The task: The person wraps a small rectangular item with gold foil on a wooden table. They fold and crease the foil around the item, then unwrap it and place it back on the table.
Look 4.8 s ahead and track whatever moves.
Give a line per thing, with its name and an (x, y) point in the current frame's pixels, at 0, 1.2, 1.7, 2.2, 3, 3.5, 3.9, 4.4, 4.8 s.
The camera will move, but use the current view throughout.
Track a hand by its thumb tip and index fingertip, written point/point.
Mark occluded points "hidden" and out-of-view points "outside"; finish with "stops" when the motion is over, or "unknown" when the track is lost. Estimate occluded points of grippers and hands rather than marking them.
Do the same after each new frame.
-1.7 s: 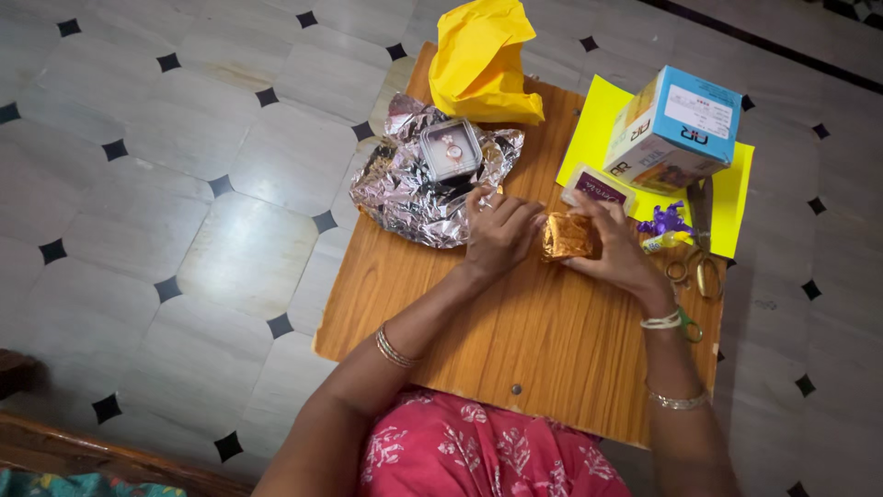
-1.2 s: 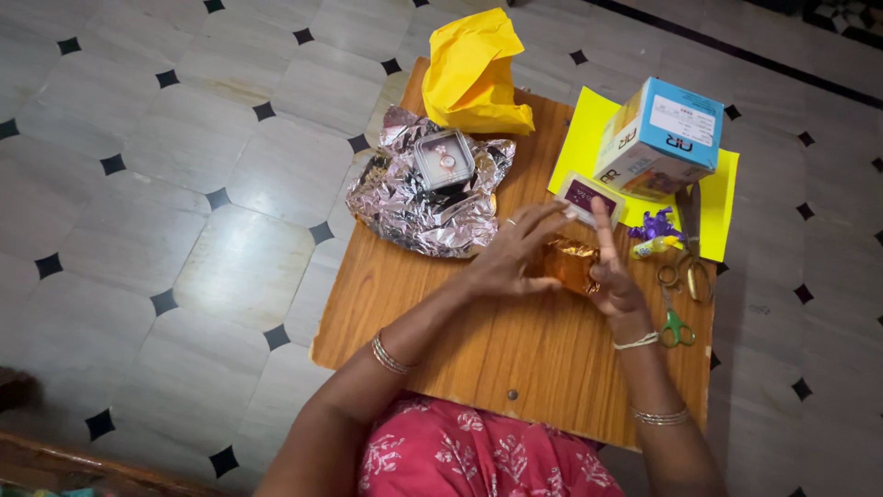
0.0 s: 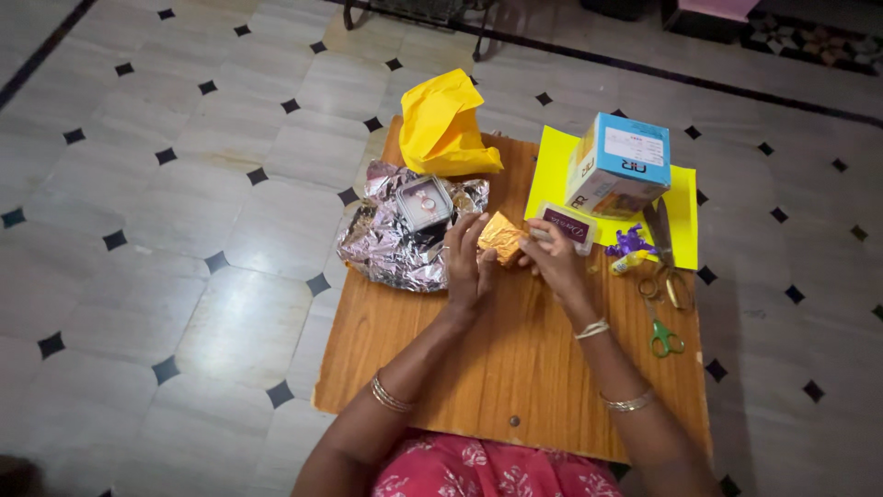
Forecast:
small gold foil-wrapped box: (502, 237) hidden hidden hidden (499, 242) (499, 242) (499, 242) (507, 267) (514, 268)
clear-lidded black watch box: (424, 204) (422, 209) (427, 209) (457, 185) (551, 150) (520, 163) (529, 180) stops
gold and silver foil sheet: (403, 237) (403, 237) (403, 237) (403, 237) (403, 237) (403, 237) (423, 237) (427, 246) (355, 220)
left hand: (494, 247)/(482, 218) (510, 262)/(513, 253) (521, 264)/(507, 253) (526, 263)/(511, 238) (525, 262)/(508, 240) (525, 263)/(509, 241) (420, 210)/(394, 187) (384, 241)/(353, 212) (299, 234)/(291, 227)
right hand: (523, 241)/(528, 224) (444, 243)/(407, 190) (434, 239)/(385, 182) (463, 216)/(438, 144) (536, 176)/(542, 96) (502, 195)/(506, 120) (506, 250)/(502, 229) (506, 294)/(516, 244) (516, 292)/(525, 248)

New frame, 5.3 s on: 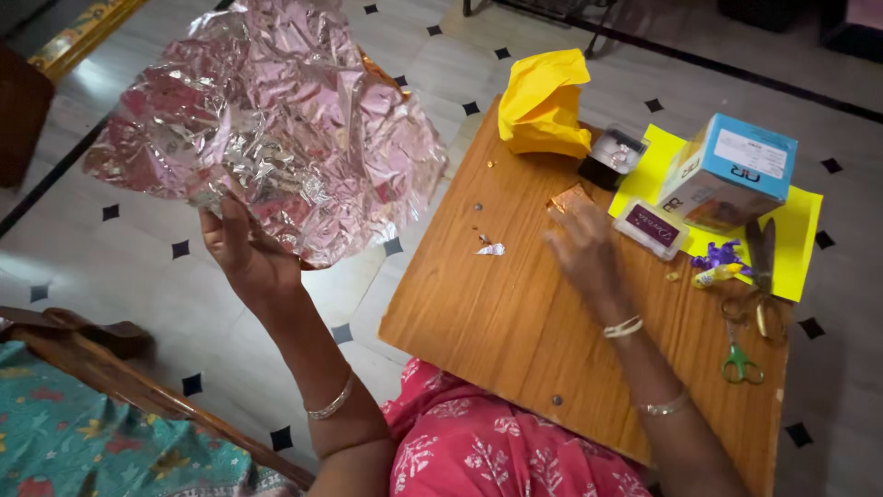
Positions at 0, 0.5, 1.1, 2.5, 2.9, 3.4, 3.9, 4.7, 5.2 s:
gold and silver foil sheet: (276, 131) (224, 158) (212, 156) (447, 234) (411, 223) (411, 207) (441, 214) (508, 260) (560, 287)
crumpled gold foil scrap: hidden hidden (366, 380) (347, 290) (347, 290) (317, 285) (309, 216) (461, 176) (462, 169)
tiny silver foil scrap: (491, 250) (486, 179) (492, 149) (483, 152) stops
left hand: (227, 203)/(220, 189) (212, 217)/(193, 188) (231, 198)/(217, 180) (312, 275)/(309, 274) (343, 273)/(313, 276) (320, 258)/(296, 268) (296, 203)/(290, 195) (453, 156)/(459, 142) (544, 273)/(552, 249)
right hand: (544, 239)/(547, 218) (476, 225)/(477, 193) (461, 188)/(461, 161) (455, 277)/(438, 248) (428, 287)/(416, 262) (424, 287)/(413, 263) (416, 301)/(404, 274) (469, 273)/(465, 268) (539, 268)/(526, 268)

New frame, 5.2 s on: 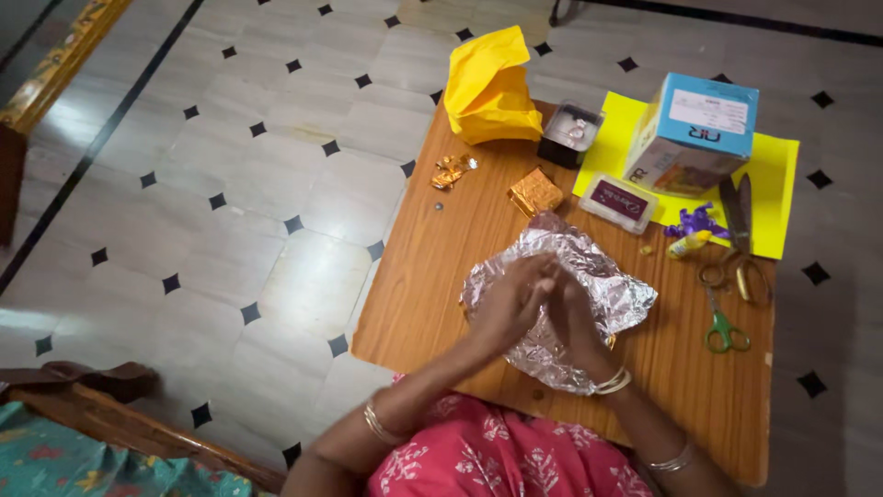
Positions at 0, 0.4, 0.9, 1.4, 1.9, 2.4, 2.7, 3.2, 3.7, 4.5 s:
small gold foil-wrapped box: (535, 195) (535, 195) (508, 177) (510, 152) stops
gold and silver foil sheet: (559, 304) (548, 298) (541, 286) (537, 257) (542, 257) (521, 238) stops
left hand: (543, 283)/(549, 256) (555, 332)/(566, 294) (534, 333)/(566, 302) (551, 276)/(544, 270) (549, 276)/(563, 240) (420, 374)/(417, 395) (436, 426)/(429, 423) (384, 397)/(377, 414) (417, 409)/(409, 407) (433, 402)/(421, 401)
right hand: (538, 272)/(525, 271) (560, 209)/(568, 189) (509, 204)/(508, 150) (571, 246)/(560, 228) (561, 267)/(566, 232) (625, 474)/(621, 480) (600, 484)/(597, 481) (626, 471)/(628, 456) (619, 480)/(620, 463) (602, 451)/(601, 442)

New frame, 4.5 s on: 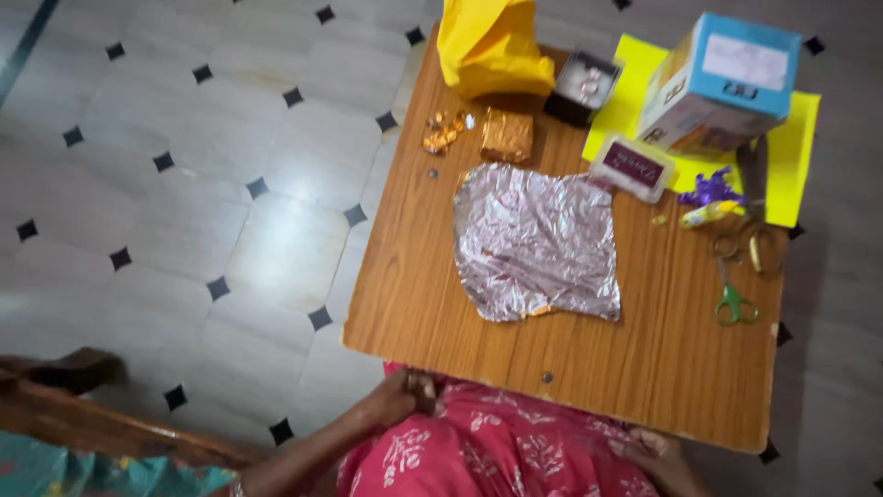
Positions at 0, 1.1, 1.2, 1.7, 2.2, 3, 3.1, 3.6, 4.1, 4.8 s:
gold and silver foil sheet: (538, 243) (538, 243) (538, 243) (539, 242) (541, 247) (542, 248) (540, 248) (527, 239) (528, 235) (514, 240)
white plastic case with maroon label: (633, 167) (633, 167) (633, 167) (633, 167) (633, 167) (633, 167) (633, 167) (633, 167) (614, 161) (529, 210)
left hand: (439, 407)/(426, 406) (305, 310)/(282, 321) (375, 273)/(372, 259) (552, 303)/(544, 236) (546, 334)/(550, 241) (524, 340)/(554, 251) (519, 331)/(552, 247) (527, 295)/(535, 232) (514, 302)/(535, 238) (482, 206)/(481, 190)
right hand: (611, 441)/(609, 431) (714, 355)/(713, 340) (707, 344)/(703, 326) (545, 271)/(553, 234) (545, 301)/(558, 240) (560, 330)/(559, 253) (559, 333)/(565, 256) (562, 283)/(565, 240) (624, 197)/(634, 156) (544, 252)/(540, 191)

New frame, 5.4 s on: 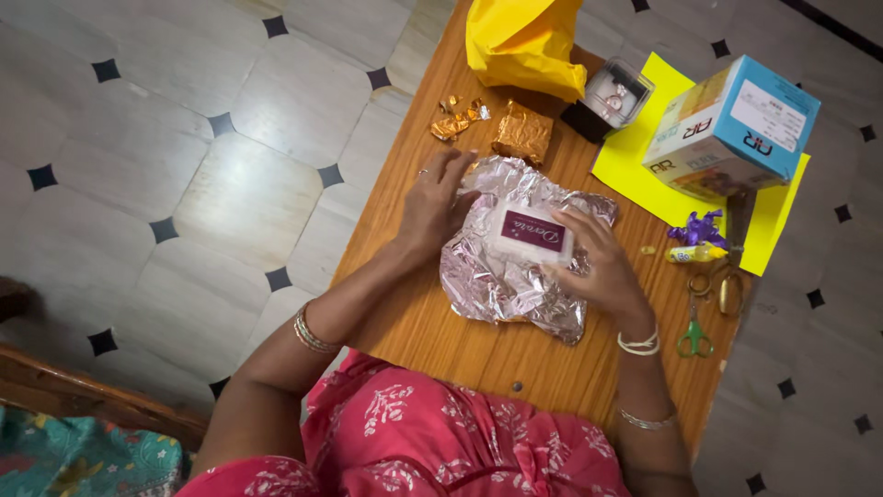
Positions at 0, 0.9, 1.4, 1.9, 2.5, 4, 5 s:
gold and silver foil sheet: (521, 254) (517, 251) (521, 252) (528, 258) (524, 261) (529, 277) (542, 259)
white plastic case with maroon label: (534, 233) (514, 246) (544, 244) stops
left hand: (477, 196)/(472, 154) (463, 187)/(468, 153) (507, 194)/(513, 158) (520, 234)/(551, 156) (513, 220)/(530, 166) (521, 225)/(514, 232) (506, 253)/(517, 234)
right hand: (547, 272)/(553, 220) (551, 230)/(553, 210) (588, 202)/(593, 180) (576, 208)/(583, 174) (575, 228)/(575, 213) (565, 248)/(564, 241) (563, 297)/(564, 269)

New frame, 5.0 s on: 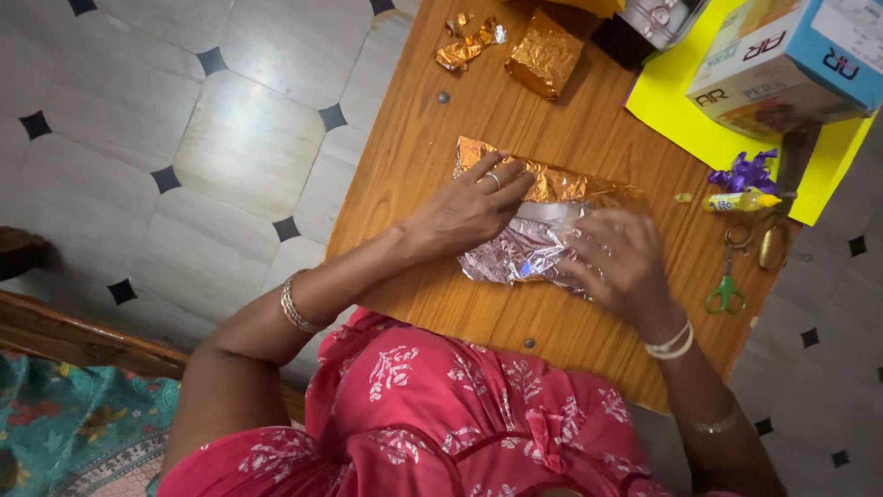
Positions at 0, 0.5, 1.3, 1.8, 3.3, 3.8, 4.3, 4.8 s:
gold and silver foil sheet: (538, 221) (542, 214) (532, 200) (527, 201) (517, 203) (510, 201) (517, 208) (518, 208)
left hand: (498, 214)/(510, 193) (498, 226)/(501, 212) (510, 204)/(506, 193) (495, 184)/(481, 174) (535, 231)/(536, 190) (513, 232)/(536, 209) (521, 247)/(534, 180) (519, 243)/(548, 189)
right hand: (560, 261)/(563, 232) (551, 272)/(549, 262) (556, 202)/(565, 192) (555, 194)/(559, 186) (548, 207)/(551, 198) (574, 182)/(570, 174) (569, 169)/(570, 158) (562, 167)/(565, 169)

